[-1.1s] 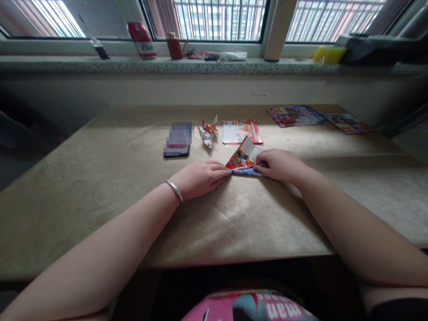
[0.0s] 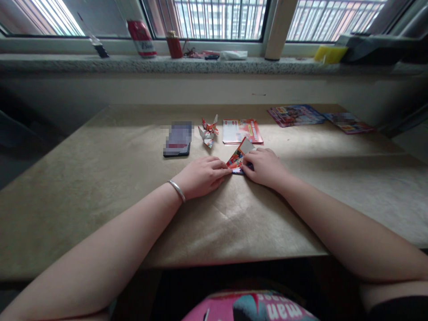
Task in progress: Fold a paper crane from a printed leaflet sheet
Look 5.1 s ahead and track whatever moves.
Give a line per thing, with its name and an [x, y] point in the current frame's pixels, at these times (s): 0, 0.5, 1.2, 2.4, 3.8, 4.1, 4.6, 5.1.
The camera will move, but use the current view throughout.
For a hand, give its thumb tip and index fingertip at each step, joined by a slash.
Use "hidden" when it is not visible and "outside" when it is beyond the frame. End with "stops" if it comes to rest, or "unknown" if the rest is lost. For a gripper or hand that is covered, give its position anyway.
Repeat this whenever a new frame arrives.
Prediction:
left hand: [223, 178]/[234, 173] [223, 178]/[233, 172] [221, 176]/[226, 174] [221, 181]/[230, 176] [228, 176]/[229, 173] [227, 176]/[228, 173] [217, 177]/[219, 177] [226, 181]/[236, 171]

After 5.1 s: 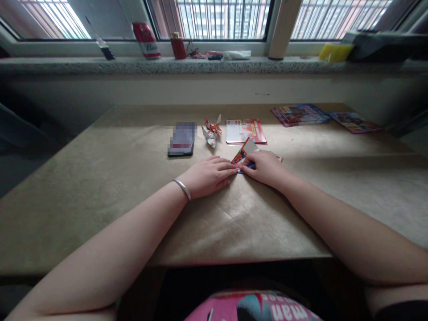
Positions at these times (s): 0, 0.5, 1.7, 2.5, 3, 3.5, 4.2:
left hand: [230, 180]/[240, 171] [233, 185]/[238, 173] [235, 182]/[241, 175] [233, 181]/[237, 179] [224, 179]/[226, 181] stops
right hand: [242, 167]/[246, 167] [258, 164]/[260, 165] [250, 162]/[251, 162] [246, 174]/[239, 178] [248, 176]/[239, 177] [243, 178]/[229, 176] [264, 169]/[253, 175]

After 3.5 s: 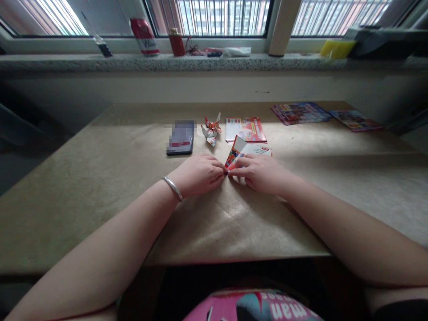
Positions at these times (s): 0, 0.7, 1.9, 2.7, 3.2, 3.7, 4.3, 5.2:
left hand: [225, 177]/[225, 179] [223, 177]/[225, 179] [220, 177]/[222, 181] [231, 170]/[227, 170] [234, 167]/[229, 171] [220, 161]/[215, 165] [216, 160]/[212, 165] [226, 168]/[224, 169]
right hand: [242, 177]/[228, 175] [263, 168]/[252, 174] [289, 165]/[276, 172] [242, 167]/[239, 169] [243, 169]/[241, 170] [262, 159]/[260, 159] [267, 154]/[262, 151] [241, 169]/[238, 171]

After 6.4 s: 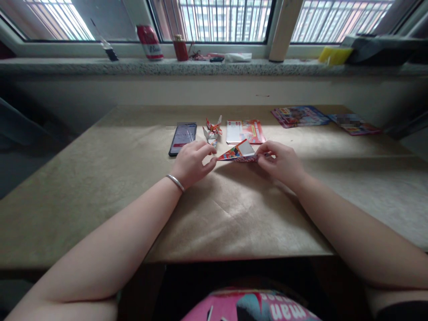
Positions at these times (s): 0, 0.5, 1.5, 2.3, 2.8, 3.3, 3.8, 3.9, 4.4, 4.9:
printed leaflet sheet: [239, 152] [236, 155] [235, 161] [233, 164] [235, 165] [235, 163] [236, 167] [234, 170] [234, 170] [238, 161]
left hand: [216, 158]/[214, 156] [228, 167]/[224, 168] [225, 174]/[221, 176] [220, 172]/[230, 170] [223, 177]/[230, 173] [230, 184]/[241, 174] [232, 187]/[236, 167] [227, 181]/[230, 165] [211, 172]/[221, 167] [216, 167]/[212, 170]
right hand: [259, 157]/[258, 157] [253, 163]/[248, 164] [259, 161]/[257, 162] [248, 173]/[243, 163] [256, 167]/[251, 171] [260, 161]/[252, 168] [248, 185]/[243, 178] [249, 184]/[243, 178] [259, 174]/[253, 177] [263, 168]/[264, 169]

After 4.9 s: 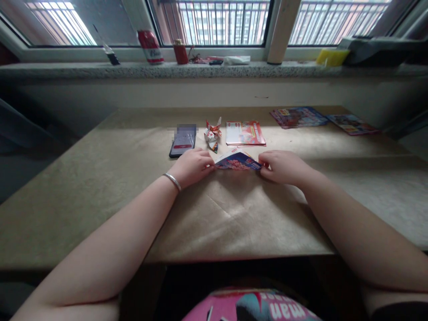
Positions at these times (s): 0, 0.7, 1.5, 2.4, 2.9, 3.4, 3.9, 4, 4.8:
left hand: [217, 167]/[212, 170] [217, 164]/[216, 161] [219, 164]/[220, 149] [224, 179]/[230, 170] [232, 196]/[238, 183] [226, 178]/[231, 178] [225, 169]/[223, 171] [224, 169]/[222, 171] [226, 174]/[225, 172]
right hand: [263, 168]/[263, 170] [257, 167]/[258, 164] [258, 166]/[255, 164] [254, 178]/[251, 171] [255, 177]/[253, 176] [255, 176]/[253, 176] [253, 172]/[247, 170] [251, 174]/[243, 171] [246, 170]/[240, 169]

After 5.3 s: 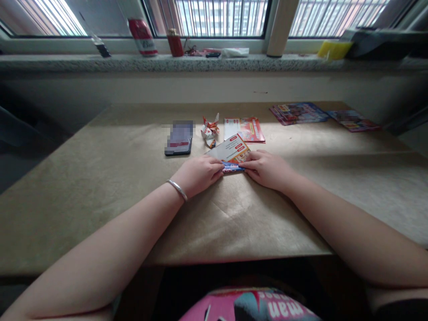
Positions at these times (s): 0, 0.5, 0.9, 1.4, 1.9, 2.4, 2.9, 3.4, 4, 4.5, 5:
left hand: [223, 173]/[223, 171] [221, 171]/[220, 169] [224, 171]/[222, 167] [228, 173]/[229, 165] [228, 174]/[229, 169] [228, 174]/[227, 170] [232, 175]/[236, 164] [234, 175]/[235, 164] [233, 175]/[235, 164] [233, 175]/[236, 164] [233, 176]/[239, 164]
right hand: [244, 170]/[238, 168] [244, 165]/[241, 165] [244, 164]/[240, 165] [248, 163]/[245, 165] [250, 163]/[245, 166] [250, 163]/[245, 166] [260, 161]/[256, 162] [251, 166]/[245, 167] [251, 166]/[245, 168] [252, 166]/[245, 167] [256, 164]/[250, 166]

